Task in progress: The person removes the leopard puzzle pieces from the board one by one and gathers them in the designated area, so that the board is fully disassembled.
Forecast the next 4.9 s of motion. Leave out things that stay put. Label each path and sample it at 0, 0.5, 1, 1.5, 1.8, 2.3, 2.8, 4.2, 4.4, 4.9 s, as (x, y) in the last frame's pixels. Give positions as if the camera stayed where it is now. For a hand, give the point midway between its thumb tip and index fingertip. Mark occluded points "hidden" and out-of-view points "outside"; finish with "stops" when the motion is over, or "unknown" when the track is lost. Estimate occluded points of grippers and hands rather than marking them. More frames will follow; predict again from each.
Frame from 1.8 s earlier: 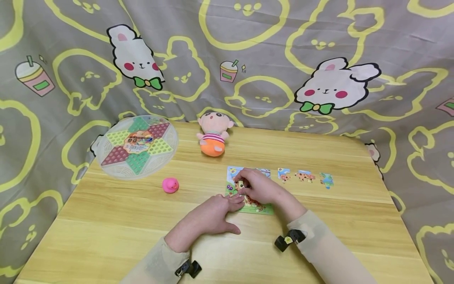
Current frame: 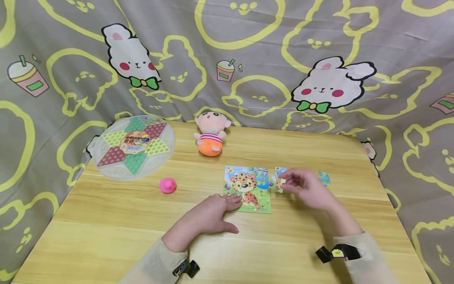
right hand: (281, 185) (288, 189) (286, 189) (258, 184) (248, 187) stops

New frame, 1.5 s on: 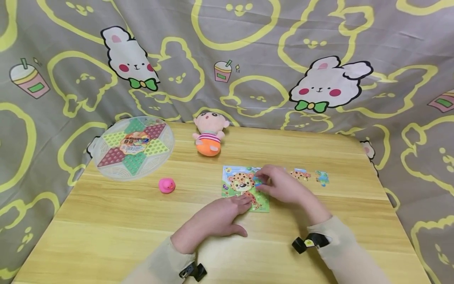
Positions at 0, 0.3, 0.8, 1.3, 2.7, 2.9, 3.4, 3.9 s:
right hand: (256, 184) (246, 187) (245, 185) (245, 186) (247, 185) (247, 185) (246, 185) (254, 185)

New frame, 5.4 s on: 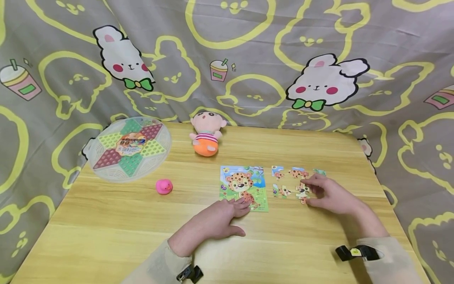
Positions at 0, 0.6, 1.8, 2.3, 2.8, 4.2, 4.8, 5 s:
blue and green puzzle piece with tail tip: (258, 186) (258, 186) (258, 186) (259, 185) (259, 185) (259, 184) (278, 185) (291, 185)
right hand: (304, 192) (306, 190) (253, 187) (253, 189) (253, 189) (255, 185) (277, 183) (290, 184)

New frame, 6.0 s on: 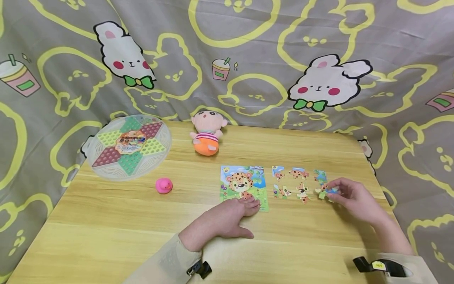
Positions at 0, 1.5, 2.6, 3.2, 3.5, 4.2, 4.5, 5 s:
right hand: (330, 192) (327, 197) (297, 187) (267, 185) (261, 185) (253, 185) (248, 186) (232, 194)

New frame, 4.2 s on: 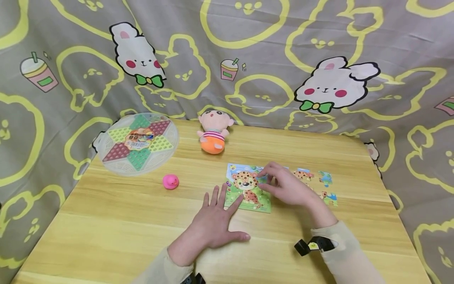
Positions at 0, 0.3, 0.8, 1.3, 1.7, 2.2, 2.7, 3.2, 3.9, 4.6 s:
green grass corner puzzle piece: (233, 200) (233, 200) (233, 199) (233, 198) (233, 197) (233, 196) (233, 195) (233, 194) (236, 189) (255, 182)
right hand: (258, 183) (253, 184) (237, 192) (233, 195) (234, 193) (235, 192) (235, 192) (235, 191) (239, 184) (259, 177)

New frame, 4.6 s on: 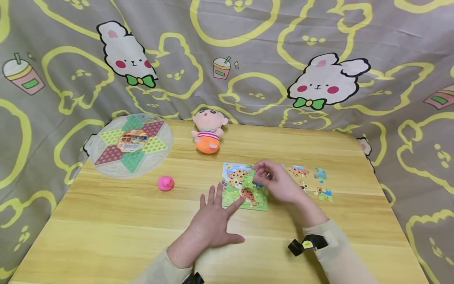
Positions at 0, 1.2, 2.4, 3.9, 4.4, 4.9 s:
green grass corner puzzle piece: (250, 181) (280, 199) (282, 204) (280, 210) stops
right hand: (254, 176) (284, 195) (284, 201) (257, 191) (242, 192) (241, 193)

